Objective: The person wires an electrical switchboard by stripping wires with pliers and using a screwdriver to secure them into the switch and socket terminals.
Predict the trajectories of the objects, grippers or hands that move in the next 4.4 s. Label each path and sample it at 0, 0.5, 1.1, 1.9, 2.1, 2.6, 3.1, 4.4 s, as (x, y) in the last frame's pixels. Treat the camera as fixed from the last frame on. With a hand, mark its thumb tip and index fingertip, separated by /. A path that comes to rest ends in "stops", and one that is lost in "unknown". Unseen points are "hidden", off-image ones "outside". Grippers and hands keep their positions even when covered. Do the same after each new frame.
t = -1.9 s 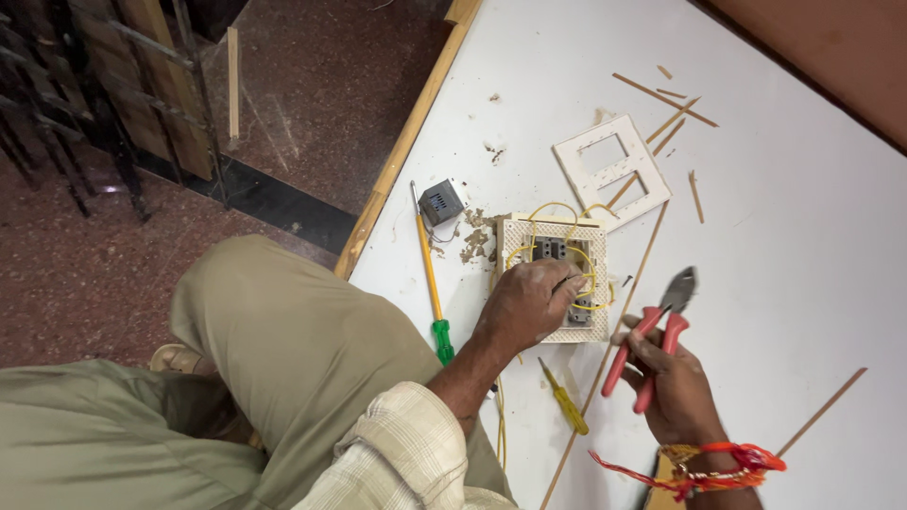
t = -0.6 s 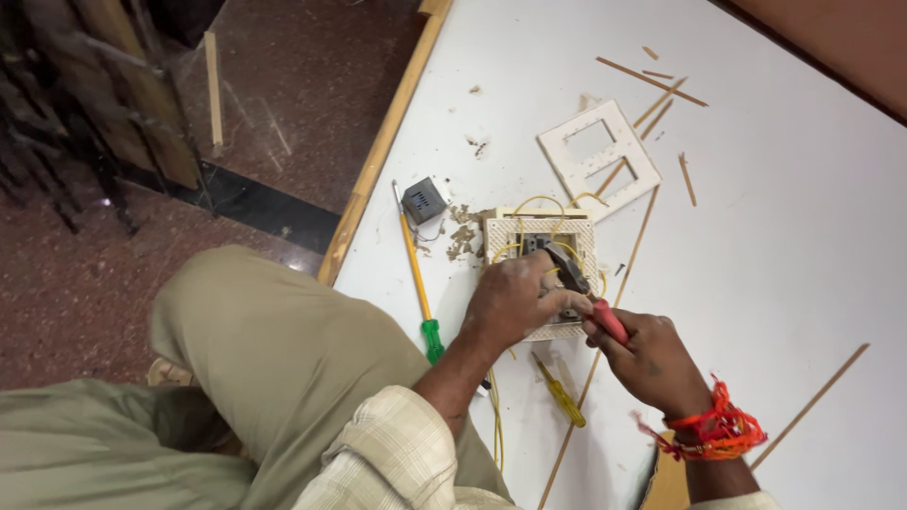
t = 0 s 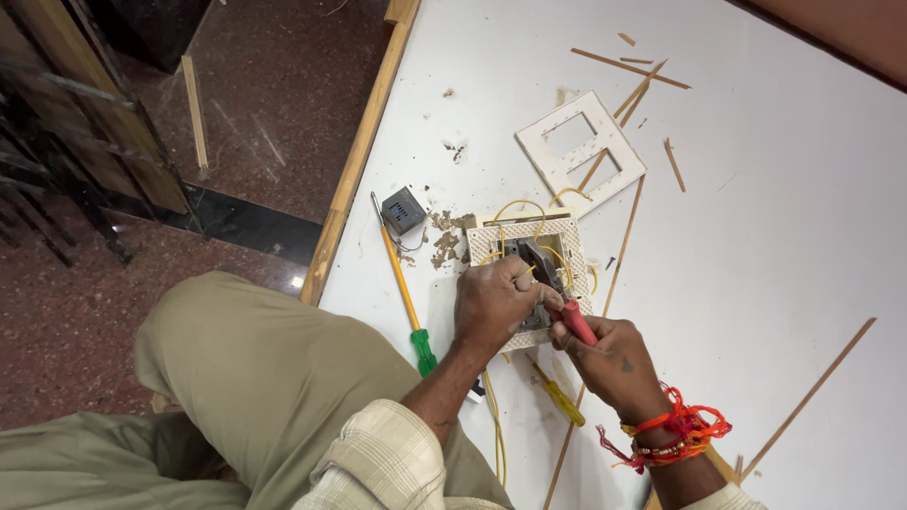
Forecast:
red-handled pliers: (564, 299) (591, 299) (590, 332) (541, 382) stops
left hand: (542, 280)/(521, 295) (517, 238)/(488, 267) (561, 275)/(561, 262) (561, 289)/(565, 278) (561, 292)/(566, 282) (559, 292)/(561, 283) (555, 293)/(557, 284) (550, 292)/(551, 284)
right hand: (556, 330)/(560, 350) (587, 313)/(571, 316) (571, 349)/(614, 337) (576, 309)/(578, 294) (576, 303)/(585, 290) (570, 302)/(577, 288) (565, 307)/(568, 299) (570, 306)/(561, 305)

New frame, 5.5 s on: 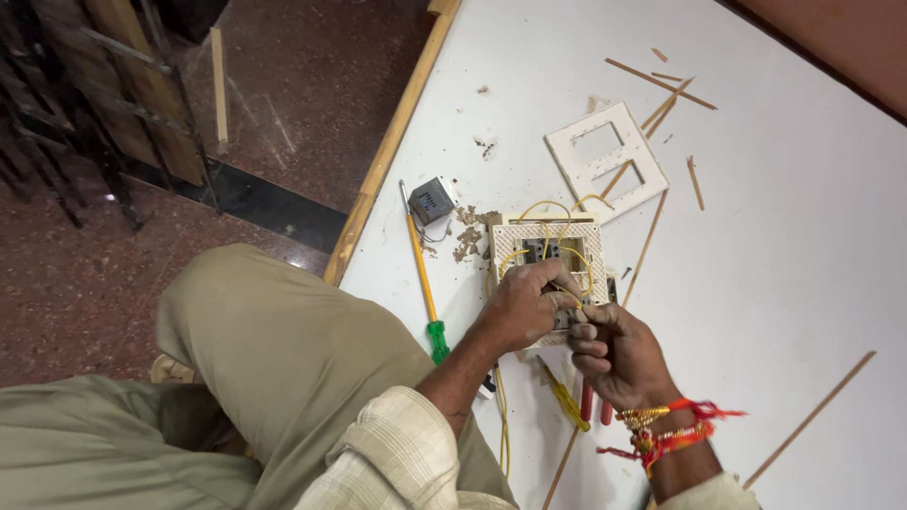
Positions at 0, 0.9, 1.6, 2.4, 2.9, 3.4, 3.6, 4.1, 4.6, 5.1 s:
left hand: (569, 299)/(572, 293) (573, 297)/(571, 290) (569, 294)/(567, 287) (569, 293)/(568, 286) (570, 293)/(569, 285) (571, 291)/(568, 284) (577, 289)/(570, 285) (566, 293)/(589, 285) (572, 294)/(575, 280) (572, 304)/(578, 289)
right hand: (599, 308)/(586, 318) (593, 317)/(595, 296) (594, 310)/(592, 297) (588, 312)/(588, 307) (581, 304)/(590, 309) (579, 314)/(595, 293) (592, 305)/(596, 304) (601, 304)/(601, 304) (593, 301)/(585, 317) (583, 302)/(584, 295)

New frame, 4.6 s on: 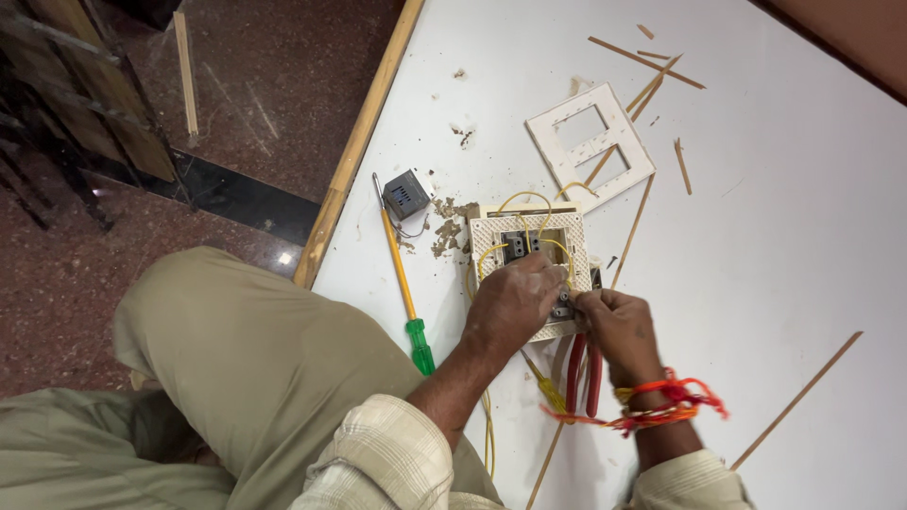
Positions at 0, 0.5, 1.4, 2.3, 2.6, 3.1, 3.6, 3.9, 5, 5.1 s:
cream switchboard with wiring: (530, 276) (529, 274) (534, 271) (530, 259) stops
left hand: (560, 287)/(564, 272) (561, 297)/(566, 282) (544, 312)/(566, 277) (540, 282)/(563, 245) (540, 289)/(563, 254) (537, 288)/(561, 250) (541, 266)/(556, 264) (546, 266)/(560, 265) (548, 277)/(555, 264) (547, 269)/(556, 258)
right hand: (583, 292)/(576, 309) (572, 294)/(574, 287) (578, 295)/(578, 288) (571, 282)/(572, 281) (574, 291)/(570, 285) (569, 289)/(566, 289) (571, 291)/(567, 287) (558, 312)/(564, 280) stops

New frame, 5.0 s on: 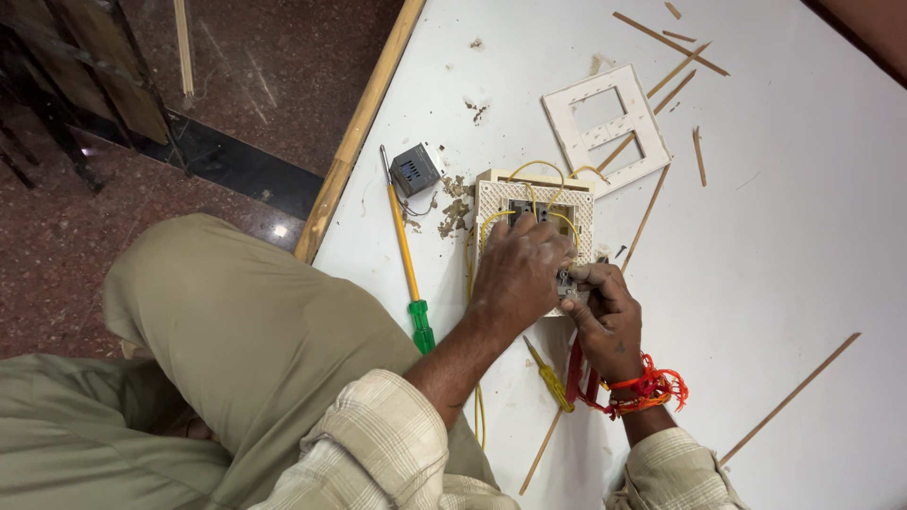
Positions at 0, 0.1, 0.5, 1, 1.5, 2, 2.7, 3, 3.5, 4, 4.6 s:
left hand: (556, 266)/(563, 252) (555, 258)/(565, 247) (573, 272)/(574, 243) (569, 301)/(556, 245) (557, 259)/(565, 244) (555, 256)/(562, 249) (560, 258)/(568, 261) (560, 266)/(567, 266) (571, 310)/(563, 283) (567, 304)/(571, 278) (547, 303)/(565, 266)
right hand: (561, 300)/(568, 274) (562, 300)/(569, 272) (563, 298)/(571, 274) (566, 298)/(576, 270) (563, 299)/(569, 265) (563, 299)/(570, 266) (561, 301)/(567, 274) (562, 301)/(568, 278) (567, 297)/(574, 275) (574, 300)/(596, 279) (535, 366)/(540, 354)

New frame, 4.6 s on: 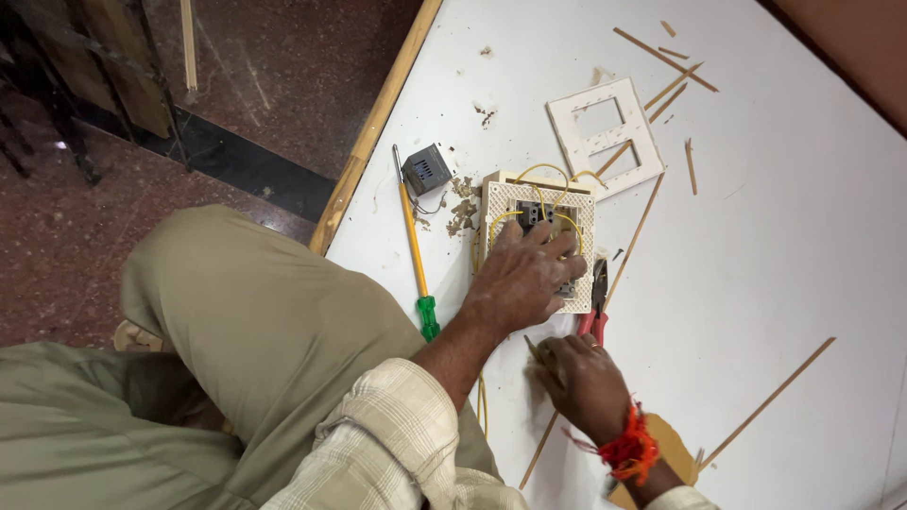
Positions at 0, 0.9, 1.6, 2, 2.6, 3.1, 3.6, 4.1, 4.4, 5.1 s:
small yellow screwdriver: (543, 364) (626, 319) (624, 304) (621, 296) (621, 290) stops
left hand: (557, 304)/(577, 269) (562, 290)/(583, 283) (560, 281)/(585, 276) (560, 282)/(585, 281) (567, 302)/(582, 276) (566, 288)/(582, 277) (567, 285)/(587, 276) (571, 290)/(581, 282) stops
right hand: (541, 365)/(547, 354) (618, 326)/(630, 305) (618, 296)/(633, 300) (599, 284)/(611, 284) (602, 293)/(618, 278) (600, 293)/(624, 289) (600, 291)/(626, 297) (598, 298)/(619, 289) (598, 300)/(607, 281) (600, 302)/(610, 278)

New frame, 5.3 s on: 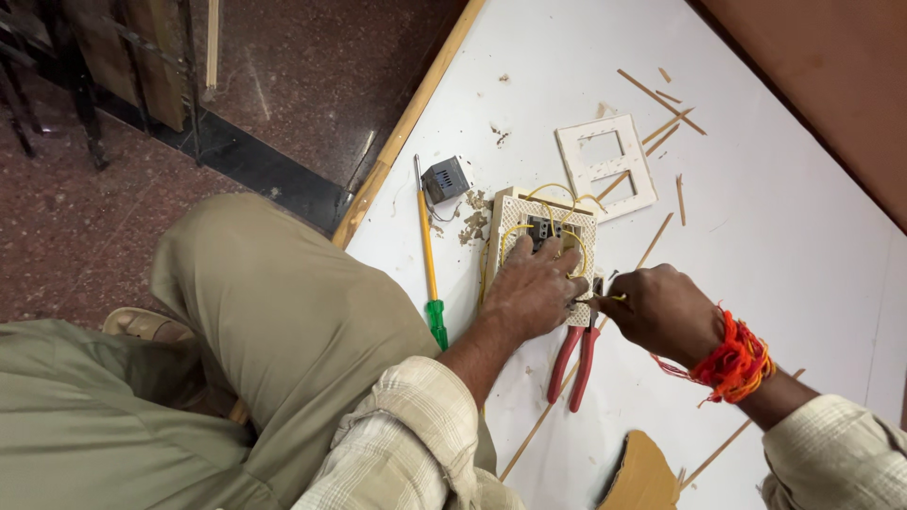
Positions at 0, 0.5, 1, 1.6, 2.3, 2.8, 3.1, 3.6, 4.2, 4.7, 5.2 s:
small yellow screwdriver: (614, 299) (612, 307) (612, 310) (609, 308) (609, 310) (611, 307) (607, 310) (605, 305) (604, 309) (608, 305) (532, 368)
cream switchboard with wiring: (540, 261) (539, 261) (541, 263) (540, 263) (540, 265) (540, 264) (540, 266) (542, 262) (543, 261) (545, 264) (558, 265)
left hand: (568, 306)/(579, 288) (567, 304)/(580, 290) (565, 310)/(579, 292) (565, 314)/(577, 286) (562, 320)/(575, 289) (566, 318)/(577, 288) (561, 321)/(573, 290) (567, 316)/(576, 288) (564, 318)/(575, 289) (568, 318)/(589, 285) (516, 224)/(509, 228)
right hand: (599, 306)/(619, 307) (591, 310)/(608, 306) (603, 308)/(600, 289) (609, 318)/(612, 306) (611, 318)/(613, 306) (600, 303)/(619, 317) (606, 316)/(613, 304) (593, 297)/(619, 322) (604, 309)/(605, 303) (599, 303)/(616, 312) (524, 374)/(530, 363)

